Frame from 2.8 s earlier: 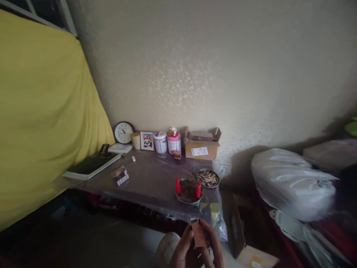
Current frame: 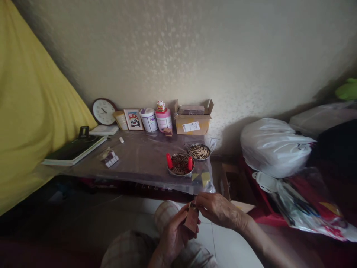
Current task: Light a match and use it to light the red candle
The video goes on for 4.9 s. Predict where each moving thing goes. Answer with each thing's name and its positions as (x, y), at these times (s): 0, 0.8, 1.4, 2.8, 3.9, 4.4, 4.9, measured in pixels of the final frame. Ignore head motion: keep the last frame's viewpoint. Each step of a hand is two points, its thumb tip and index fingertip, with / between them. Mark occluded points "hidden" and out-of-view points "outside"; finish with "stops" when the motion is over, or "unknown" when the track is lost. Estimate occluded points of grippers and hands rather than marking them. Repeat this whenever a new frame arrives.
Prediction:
small reddish-brown matchbox: (192, 219) (192, 218) (192, 216) (192, 215) (186, 203) stops
left hand: (185, 209)/(193, 205) (185, 210)/(193, 203) (185, 208)/(192, 202) (186, 206)/(189, 200) (180, 200)/(183, 193) (178, 199)/(184, 193) (180, 204)/(180, 195)
right hand: (200, 204)/(199, 210) (196, 201)/(195, 203) (195, 200)/(193, 199) (191, 199)/(187, 202) (191, 218)/(192, 188) (189, 213)/(191, 190) (202, 200)/(199, 186)

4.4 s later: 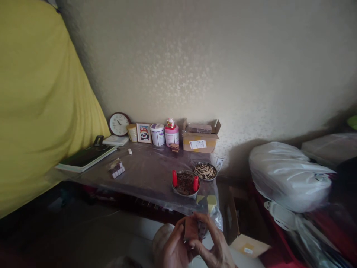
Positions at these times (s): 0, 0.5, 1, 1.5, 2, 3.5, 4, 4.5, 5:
small reddish-brown matchbox: (191, 229) (192, 230) (188, 225) (189, 224) (190, 224) (186, 223) (186, 222) (189, 220) (189, 225)
wooden matchstick: hidden hidden (204, 220) (202, 219) (198, 220) hidden (194, 220) (200, 224) (222, 197)
left hand: (182, 224)/(188, 217) (183, 231)/(184, 219) (182, 227)/(185, 217) (186, 229)/(187, 218) (186, 229)/(187, 218) (183, 227)/(185, 217) (183, 225)/(185, 218) (186, 220)/(187, 215) (186, 226)/(186, 221)
right hand: (193, 243)/(196, 215) (207, 228)/(205, 211) (212, 219)/(211, 215) (209, 217)/(208, 212) (204, 223)/(204, 219) (199, 229)/(195, 224) (201, 228)/(197, 224) (206, 229)/(201, 225) (227, 203)/(225, 202)

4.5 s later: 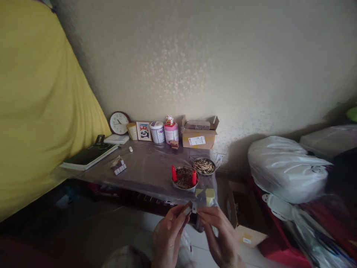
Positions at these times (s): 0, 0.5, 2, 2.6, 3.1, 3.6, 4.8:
small reddish-brown matchbox: (187, 210) (187, 215) (195, 227) stops
wooden matchstick: (196, 213) (218, 189) (211, 179) (206, 174) (201, 171) (198, 171) (198, 171)
left hand: (183, 210)/(185, 205) (184, 216)/(184, 211) (190, 228)/(188, 223) stops
right hand: (202, 217)/(197, 214) (222, 194)/(221, 193) (217, 183)/(218, 184) (211, 177)/(211, 178) (206, 172)/(206, 174) (202, 171)/(202, 173) (202, 171)/(202, 174)

